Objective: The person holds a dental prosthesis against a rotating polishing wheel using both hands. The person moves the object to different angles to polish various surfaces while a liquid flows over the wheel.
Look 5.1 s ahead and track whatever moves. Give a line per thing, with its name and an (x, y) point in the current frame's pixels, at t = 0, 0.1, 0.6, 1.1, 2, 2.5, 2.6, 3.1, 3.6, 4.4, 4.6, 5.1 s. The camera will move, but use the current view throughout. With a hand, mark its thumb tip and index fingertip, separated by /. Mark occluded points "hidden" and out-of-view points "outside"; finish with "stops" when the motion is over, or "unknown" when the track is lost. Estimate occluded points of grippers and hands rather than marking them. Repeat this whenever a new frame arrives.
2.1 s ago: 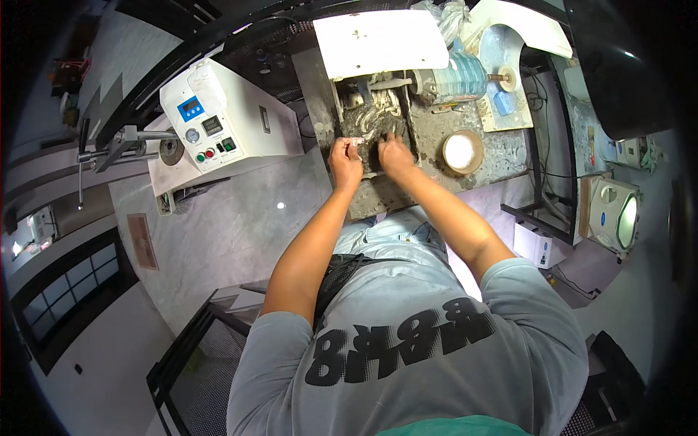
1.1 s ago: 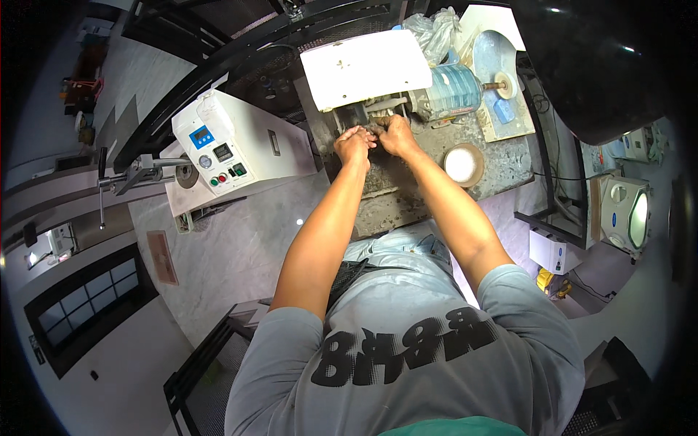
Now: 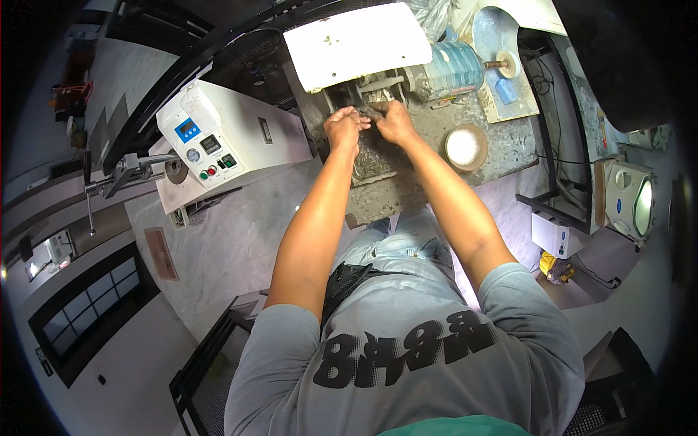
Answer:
pink dental prosthesis with white teeth: (369, 114) (362, 114) (361, 113) (360, 110) (361, 114) (360, 115) (360, 116) (359, 115) (356, 125) (360, 129) (363, 115) (366, 115)
left hand: (354, 112)/(352, 108) (350, 109)/(348, 105) (347, 109)/(344, 105) (346, 106)/(345, 103) (353, 111)/(353, 108) (352, 111)/(352, 109) (351, 111)/(352, 109) (352, 110)/(353, 108) (347, 120)/(348, 116) (355, 127)/(355, 121) (356, 119)/(356, 112) (357, 111)/(356, 109)
right hand: (369, 113)/(367, 105) (366, 112)/(365, 104) (364, 112)/(365, 108) (364, 111)/(367, 106) (373, 115)/(370, 110) (370, 116)/(369, 111) (369, 116)/(369, 112) (370, 115)/(370, 112) (370, 139)/(371, 115) (377, 131)/(373, 115) (375, 119)/(373, 112) (376, 116)/(375, 109)

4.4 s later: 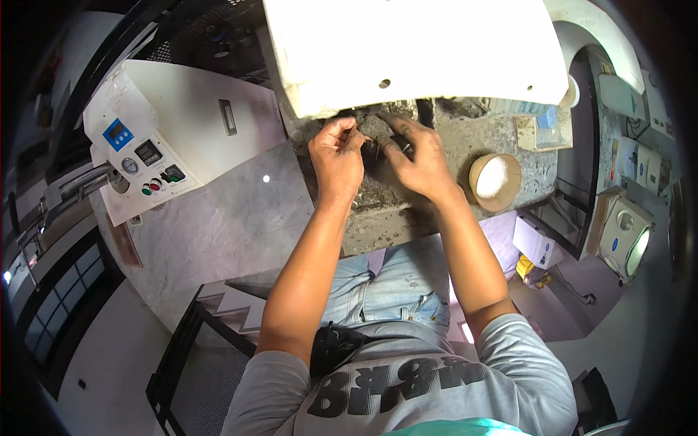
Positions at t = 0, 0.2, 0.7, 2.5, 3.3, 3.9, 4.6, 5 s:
pink dental prosthesis with white teeth: (368, 136) (374, 116) (378, 117) (375, 118) (375, 117) (366, 135) (376, 123) (379, 116)
left hand: (359, 130)/(360, 121) (363, 119)/(364, 110) (365, 109)/(364, 105) (363, 112)/(365, 110) (360, 107)/(361, 105) (354, 131)/(354, 122) (366, 118)/(365, 113) (365, 103)/(365, 101)
right hand: (392, 145)/(389, 118) (392, 127)/(389, 114) (394, 122)/(392, 110) (391, 120)/(391, 109) (388, 117)/(387, 110) (382, 159)/(386, 125) (393, 135)/(390, 117) (393, 118)/(390, 108)

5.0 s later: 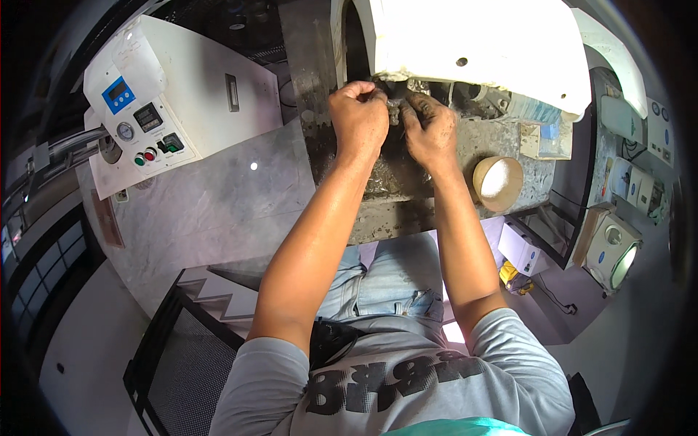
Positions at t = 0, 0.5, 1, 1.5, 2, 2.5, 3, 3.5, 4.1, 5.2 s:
left hand: (381, 92)/(380, 91) (385, 99)/(384, 95) (388, 106)/(380, 99) (384, 110)/(383, 105) (387, 111)/(385, 103) stops
right hand: (407, 110)/(405, 100) (413, 111)/(411, 101) (419, 109)/(418, 97) (420, 119)/(415, 102) (414, 120)/(413, 110) (413, 112)/(409, 99) (418, 108)/(415, 96) (414, 108)/(410, 98) (414, 112)/(411, 102) (413, 101)/(412, 90)

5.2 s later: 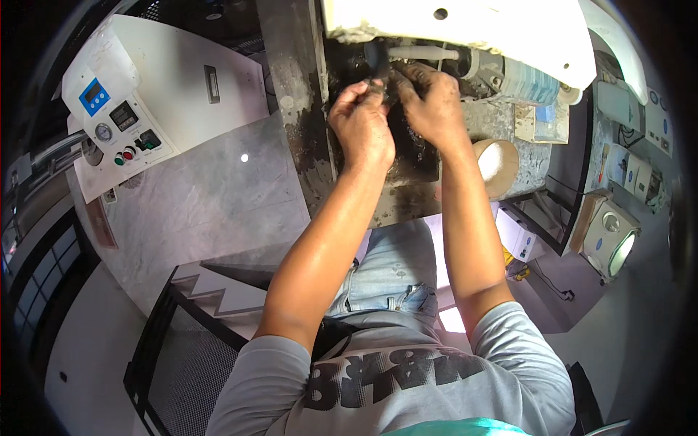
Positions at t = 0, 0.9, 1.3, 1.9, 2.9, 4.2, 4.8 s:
pink dental prosthesis with white teeth: (385, 87) (380, 87) (381, 89) (377, 91) (368, 104) (378, 106) (348, 101)
left hand: (375, 88)/(367, 84) (372, 87)/(366, 83) (375, 92)/(368, 88) (368, 89)/(363, 83) (356, 107)/(361, 98) (375, 111)/(374, 99) (346, 114)/(345, 91)
right hand: (399, 81)/(398, 70) (396, 78)/(394, 70) (398, 86)/(397, 77) (398, 90)/(398, 81) (405, 157)/(403, 135) (398, 119)/(396, 106) (370, 129)/(378, 72)

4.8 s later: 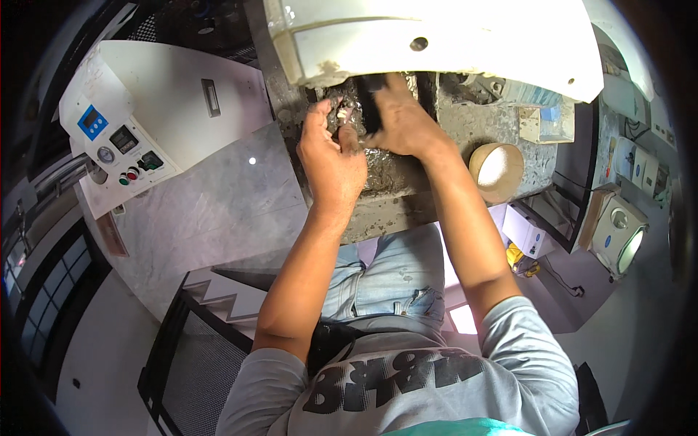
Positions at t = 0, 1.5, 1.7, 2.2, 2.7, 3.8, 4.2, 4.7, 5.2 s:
pink dental prosthesis with white teeth: (342, 113) (377, 119) (373, 115) (363, 110) stops
left hand: (342, 126)/(339, 103) (363, 130)/(364, 119) (367, 124)/(364, 110) (360, 119)/(358, 104) (354, 93)/(349, 80) (348, 96)/(353, 92) (347, 91)/(354, 91) stops
right hand: (368, 138)/(373, 78) (397, 130)/(400, 112) (389, 123)/(391, 106) (403, 133)/(393, 97) (374, 93)/(371, 89) (378, 95)/(379, 97) (384, 97)/(382, 98) (380, 99)/(382, 103) (382, 97)/(378, 98)

